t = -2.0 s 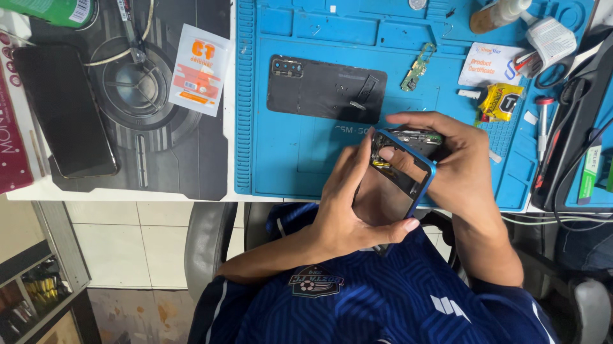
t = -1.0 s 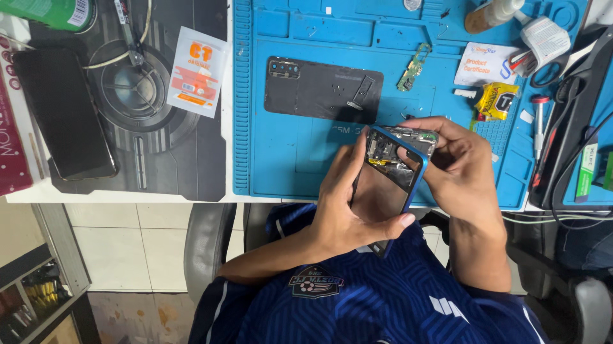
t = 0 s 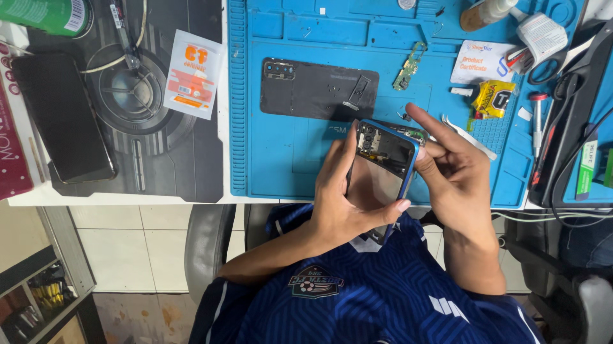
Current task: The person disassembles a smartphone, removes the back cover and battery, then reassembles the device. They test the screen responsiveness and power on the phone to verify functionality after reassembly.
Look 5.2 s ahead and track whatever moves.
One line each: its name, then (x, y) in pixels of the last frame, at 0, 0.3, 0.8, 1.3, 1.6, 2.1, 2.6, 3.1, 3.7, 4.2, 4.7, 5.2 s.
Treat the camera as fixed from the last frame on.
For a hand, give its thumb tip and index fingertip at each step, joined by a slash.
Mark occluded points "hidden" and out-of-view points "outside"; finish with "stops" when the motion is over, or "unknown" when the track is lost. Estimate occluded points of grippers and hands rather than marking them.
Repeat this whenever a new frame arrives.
blue-edged smartphone: (383, 178) (382, 177) (382, 176) (386, 179) (392, 181) (420, 171) (428, 164) (389, 178) (368, 183) (369, 180) (355, 179) (356, 178)
blue phone midframe: (379, 178) (380, 177) (381, 176) (386, 179) (392, 181) hidden hidden hidden hidden hidden hidden hidden
left hand: (406, 206)/(353, 121) (405, 203)/(353, 121) (405, 198)/(352, 121) (365, 166)/(361, 125) (364, 165)/(371, 144) (388, 193)/(392, 176) (406, 202)/(402, 183) (364, 189)/(372, 169) (355, 194)/(351, 178) (346, 186)/(345, 180) (341, 186)/(338, 173) (323, 175)/(322, 177)
right hand: (410, 153)/(415, 114) (423, 148)/(414, 118) (407, 157)/(411, 123) (417, 147)/(414, 123) (430, 146)/(424, 121) (468, 133)/(452, 110) (464, 141)/(459, 109) (388, 184)/(397, 164) (388, 182)/(390, 177) (392, 181)/(393, 178) (364, 188)/(366, 174) (387, 190)/(389, 171)

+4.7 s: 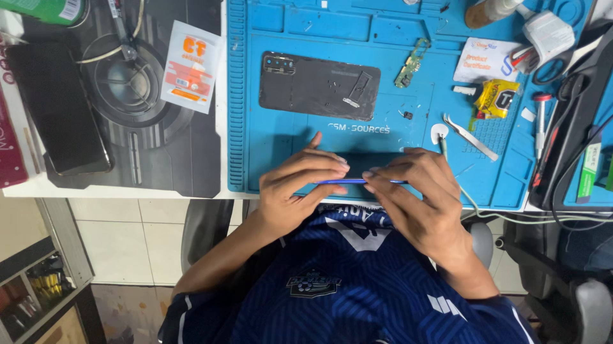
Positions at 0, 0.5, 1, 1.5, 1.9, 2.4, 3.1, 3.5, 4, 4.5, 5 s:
blue-edged smartphone: (356, 180) (358, 178) (369, 180) (390, 183) (399, 185) (397, 179) (400, 244) (385, 238) (381, 233) (387, 194) (401, 212)
left hand: (343, 187)/(340, 174) (324, 176)/(323, 178) (326, 178)/(322, 174) (393, 199)/(394, 182) (394, 195)/(394, 186) (397, 178)/(392, 167) (398, 205)/(402, 199) (376, 192)/(378, 191) (374, 194)/(377, 180) (373, 174)/(374, 160) (392, 220)/(386, 203)
right hand: (366, 189)/(368, 175) (389, 192)/(392, 172) (425, 185)/(423, 176) (419, 188)/(421, 180) (414, 194)/(419, 185) (441, 180)/(441, 166) (433, 206)/(426, 198) (425, 200)/(416, 190) (412, 206)/(403, 199) (414, 203)/(416, 191) (424, 224)/(442, 204)

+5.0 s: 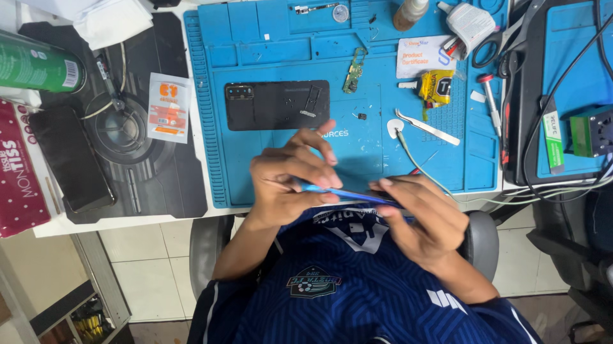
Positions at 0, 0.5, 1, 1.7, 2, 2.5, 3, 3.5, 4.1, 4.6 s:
blue-edged smartphone: (349, 192) (341, 190) (338, 203) (363, 172) (363, 164) (363, 157) (365, 157) (364, 179) (361, 194) (363, 139)
left hand: (340, 200)/(328, 185) (304, 211)/(292, 192) (309, 223)/(300, 203) (366, 190)/(326, 98) (371, 172)/(329, 92) (375, 161)/(338, 94) (376, 162)/(343, 96) (372, 183)/(377, 182) (359, 189)/(367, 175) (344, 165)/(294, 71)
right hand: (376, 202)/(387, 180) (397, 204)/(407, 195) (364, 219)/(370, 205) (385, 162)/(360, 180) (383, 175)/(366, 142) (403, 165)/(370, 141) (413, 164)/(372, 145) (398, 172)/(341, 188) (373, 176)/(336, 183) (373, 194)/(353, 128)

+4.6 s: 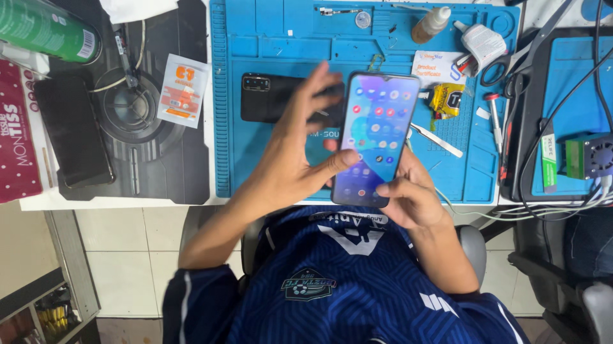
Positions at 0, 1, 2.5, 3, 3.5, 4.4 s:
blue-edged smartphone: (374, 140) (379, 134) (368, 120) (391, 133) (392, 130) (383, 117)
pale green charging cable: (409, 143) hidden (399, 201) (401, 199) (403, 190) (454, 193)
left hand: (359, 161)/(321, 65) (379, 158)/(351, 95) (322, 110)/(373, 83) (338, 114)/(411, 109) (343, 116)/(414, 114) (325, 100)/(398, 88)
right hand: (380, 194)/(365, 129) (405, 167)/(375, 130) (396, 207)/(408, 184) (402, 189)/(406, 195) (414, 190)/(402, 181) (453, 193)/(465, 167)

